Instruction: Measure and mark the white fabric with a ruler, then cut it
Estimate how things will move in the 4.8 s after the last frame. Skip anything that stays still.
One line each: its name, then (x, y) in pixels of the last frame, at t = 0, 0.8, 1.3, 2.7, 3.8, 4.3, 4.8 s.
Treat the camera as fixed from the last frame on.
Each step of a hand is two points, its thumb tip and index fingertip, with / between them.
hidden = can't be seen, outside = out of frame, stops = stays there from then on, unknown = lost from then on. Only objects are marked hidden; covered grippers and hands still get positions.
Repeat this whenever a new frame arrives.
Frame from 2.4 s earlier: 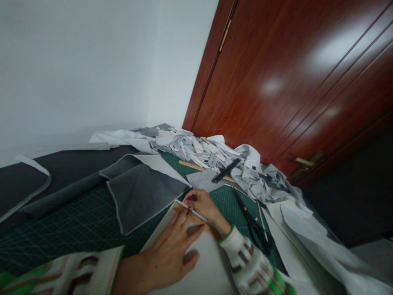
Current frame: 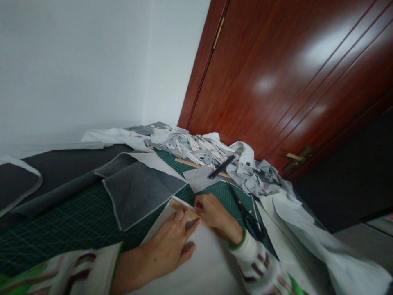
wooden ruler: (196, 217) (200, 220) (202, 220) (207, 222) (209, 222) (214, 225) (215, 226)
pink tailor's chalk: (196, 208) (208, 215) hidden hidden (244, 234) (278, 259) (286, 268)
left hand: (193, 246)/(197, 222) (190, 245)/(197, 222) (190, 243)/(197, 221) (188, 240)/(200, 220) stops
right hand: (197, 209)/(195, 212) (208, 215)/(208, 219) (218, 220)/(216, 224) (234, 228)/(231, 232) (248, 232)/(245, 237) (266, 247)/(266, 255) (272, 252)/(273, 262)

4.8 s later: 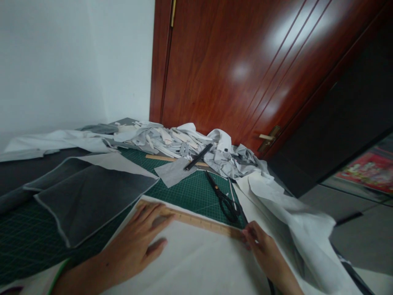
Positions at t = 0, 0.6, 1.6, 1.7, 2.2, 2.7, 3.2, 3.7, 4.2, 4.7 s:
wooden ruler: (189, 219) (189, 219) (190, 218) (190, 218) (192, 218) (197, 218) stops
pink tailor's chalk: (256, 241) (256, 242) (260, 244) (260, 243) (260, 242) (265, 244) (265, 245) (267, 246) stops
left hand: (161, 237)/(176, 218) (162, 236)/(177, 218) (174, 217)/(186, 212) (175, 214)/(184, 210) (181, 215)/(189, 215) (190, 217)/(196, 216) (193, 217)/(198, 218) (194, 217)/(200, 218) (195, 217)/(200, 217) (191, 214)/(194, 211)
right hand: (244, 230)/(246, 238) (244, 231)/(245, 239) (248, 233)/(250, 240) (248, 233)/(250, 240) (249, 232)/(250, 239) (253, 233)/(254, 239) (255, 234)/(255, 239) stops

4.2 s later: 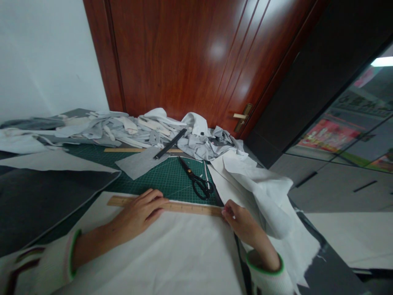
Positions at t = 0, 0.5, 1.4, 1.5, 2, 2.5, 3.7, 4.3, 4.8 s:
wooden ruler: (167, 206) (165, 208) (156, 214) (154, 214) (147, 215) (148, 214) (149, 210) stops
white fabric piece: (155, 259) (152, 263) (142, 268) (141, 270) (128, 247) stops
pink tailor's chalk: (234, 218) (234, 217) (232, 215) (230, 216) (206, 222) (210, 218) (209, 214) (215, 212) (216, 213)
left hand: (161, 207)/(169, 206) (157, 204)/(162, 200) (135, 204)/(130, 211) (131, 204)/(126, 212) (157, 245)/(177, 231) (157, 245)/(178, 229) (156, 240)/(176, 218) stops
right hand: (224, 210)/(224, 215) (224, 210)/(225, 214) (222, 209)/(223, 214) (220, 209)/(220, 214) (208, 221)/(206, 225) (211, 219)/(210, 224) (211, 212)/(209, 217) (217, 209)/(216, 215) (218, 211)/(216, 216)

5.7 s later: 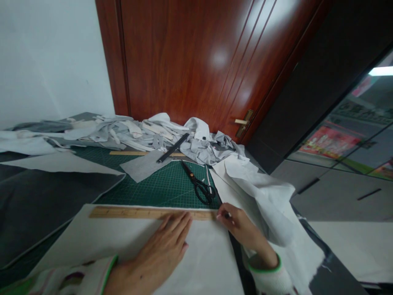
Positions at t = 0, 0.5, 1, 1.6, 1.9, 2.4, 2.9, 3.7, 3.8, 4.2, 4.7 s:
pink tailor's chalk: (227, 216) (185, 208) (182, 208) (187, 209) (195, 210) hidden hidden hidden hidden hidden hidden
left hand: (177, 240)/(190, 221) (188, 243)/(191, 222) (192, 239)/(191, 221) (191, 240)/(190, 222) (191, 241)/(190, 222) (190, 241)/(191, 221) (190, 242)/(192, 222) (189, 243)/(190, 222) (189, 243)/(191, 222) (189, 244)/(190, 223) (188, 237)/(192, 220)
right hand: (218, 215)/(219, 220) (185, 206)/(184, 210) (184, 208)/(183, 211) (188, 208)/(188, 212) (197, 207)/(197, 213) (205, 208)/(203, 212) (221, 209)/(218, 216) (219, 209)/(217, 212) (221, 210)/(218, 212) (228, 206)/(226, 211) (223, 211)/(220, 213)

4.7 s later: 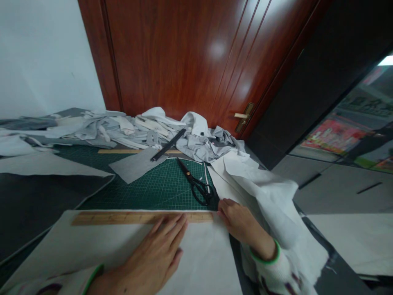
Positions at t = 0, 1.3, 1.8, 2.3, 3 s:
wooden ruler: (144, 219) hidden (1, 200) (39, 196) hidden
white fabric piece: (120, 256) (120, 256) (120, 256) (120, 256) outside
pink tailor's chalk: hidden (229, 198) (190, 176) (184, 175) (178, 182)
left hand: (183, 244)/(188, 224) (154, 199)/(159, 199) (127, 167)/(136, 170) (136, 176)/(143, 175) (72, 239)/(96, 210)
right hand: (221, 212)/(219, 214) (217, 194)/(216, 198) (188, 178)/(191, 178) (176, 179)/(179, 177) (203, 231)/(208, 229)

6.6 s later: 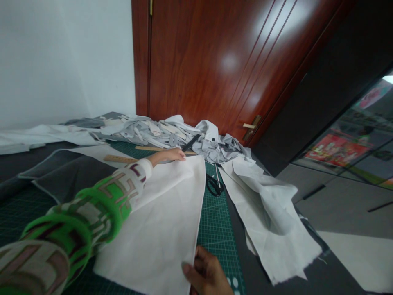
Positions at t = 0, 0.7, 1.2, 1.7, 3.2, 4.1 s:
white fabric piece: (165, 218) (163, 220) (164, 211) (161, 217) (161, 217) (163, 227)
black scissors: (210, 181) (210, 181) (210, 181) (213, 184) (249, 223) (257, 288)
right hand: (182, 263)/(178, 264) (183, 272)/(187, 259) (190, 265)/(197, 263) (221, 194)/(218, 189) (243, 245)/(234, 252) outside

